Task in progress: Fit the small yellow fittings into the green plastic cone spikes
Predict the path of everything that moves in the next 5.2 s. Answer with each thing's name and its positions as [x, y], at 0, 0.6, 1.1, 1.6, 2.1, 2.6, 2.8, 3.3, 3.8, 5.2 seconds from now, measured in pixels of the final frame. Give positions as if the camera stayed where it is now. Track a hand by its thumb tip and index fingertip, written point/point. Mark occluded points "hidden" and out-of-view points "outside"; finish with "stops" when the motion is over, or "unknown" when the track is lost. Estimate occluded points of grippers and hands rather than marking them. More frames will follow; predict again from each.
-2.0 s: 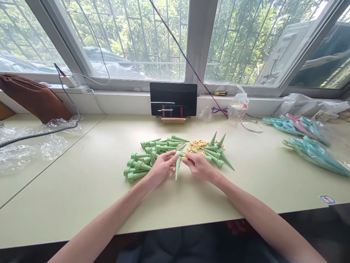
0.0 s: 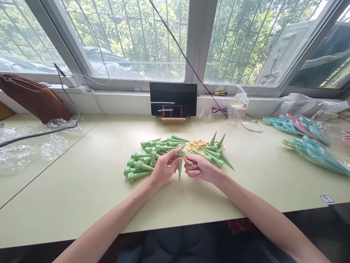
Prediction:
left hand: [182, 159]/[184, 153] [183, 159]/[183, 153] [184, 157]/[183, 156] [183, 156]/[183, 160] [183, 156]/[184, 155] stops

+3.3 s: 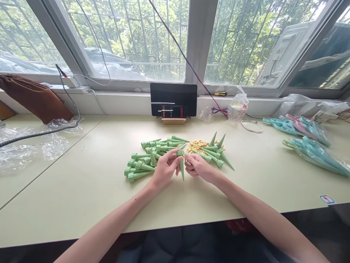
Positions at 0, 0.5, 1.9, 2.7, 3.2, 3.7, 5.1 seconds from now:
right hand: [184, 154]/[193, 163] [184, 155]/[191, 165] [184, 155]/[191, 164] [182, 156]/[188, 167] [179, 161]/[187, 169] [178, 164]/[186, 170] [177, 164]/[187, 170]

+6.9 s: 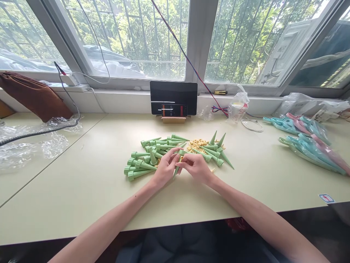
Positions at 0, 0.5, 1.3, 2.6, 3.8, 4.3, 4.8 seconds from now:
green plastic cone spike: [179, 162] [178, 162] [178, 161] [180, 158] [176, 155] stops
left hand: [182, 155]/[184, 151] [183, 155]/[185, 151] [181, 152]/[183, 147] [184, 161]/[184, 161] [179, 158]/[176, 156] [186, 166]/[186, 169] [187, 170]/[177, 177]
right hand: [177, 163]/[185, 170] [176, 162]/[185, 169] [176, 164]/[186, 168] [185, 156]/[180, 157] [189, 149]/[199, 159] [191, 147]/[193, 151] [189, 149]/[198, 158]

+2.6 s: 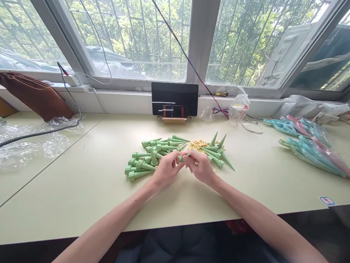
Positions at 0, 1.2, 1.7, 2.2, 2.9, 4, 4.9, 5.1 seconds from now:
left hand: [184, 162]/[184, 161] [180, 159]/[177, 157] [186, 167]/[187, 170] [188, 171]/[178, 177] [191, 176]/[182, 180] [184, 173]/[184, 176] stops
right hand: [186, 157]/[181, 158] [189, 150]/[199, 159] [192, 148]/[193, 152] [190, 149]/[199, 159] [192, 159]/[188, 155] [190, 160]/[187, 157] [188, 160]/[187, 158] [186, 161]/[186, 159]

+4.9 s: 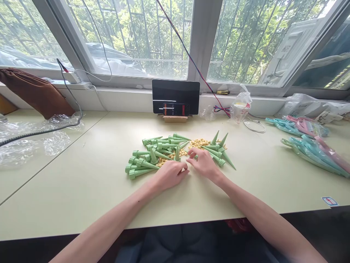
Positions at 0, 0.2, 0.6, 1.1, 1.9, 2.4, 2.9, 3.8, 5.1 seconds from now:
left hand: [186, 170]/[184, 175] [187, 170]/[185, 174] [188, 168]/[186, 173] [187, 168]/[182, 175] [187, 168]/[189, 172] [185, 169]/[190, 172] [184, 168]/[189, 172] [180, 156]/[174, 164] [180, 159]/[177, 161]
right hand: [189, 159]/[187, 156] [187, 160]/[186, 157] [185, 161]/[186, 159] [184, 161]/[186, 159] [184, 164]/[186, 161] [183, 165]/[186, 161] [183, 164]/[185, 162] [188, 151]/[189, 151] [190, 148]/[192, 147]

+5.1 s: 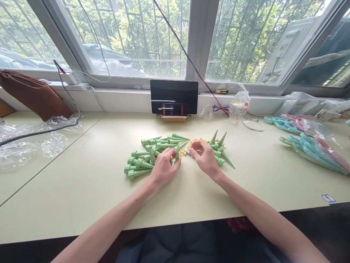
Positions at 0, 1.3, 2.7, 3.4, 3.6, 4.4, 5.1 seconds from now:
left hand: [179, 159]/[176, 161] [181, 165]/[179, 163] [183, 157]/[181, 148] [184, 158]/[181, 148] [183, 158]/[182, 149] [185, 159]/[184, 156] [185, 159]/[185, 157]

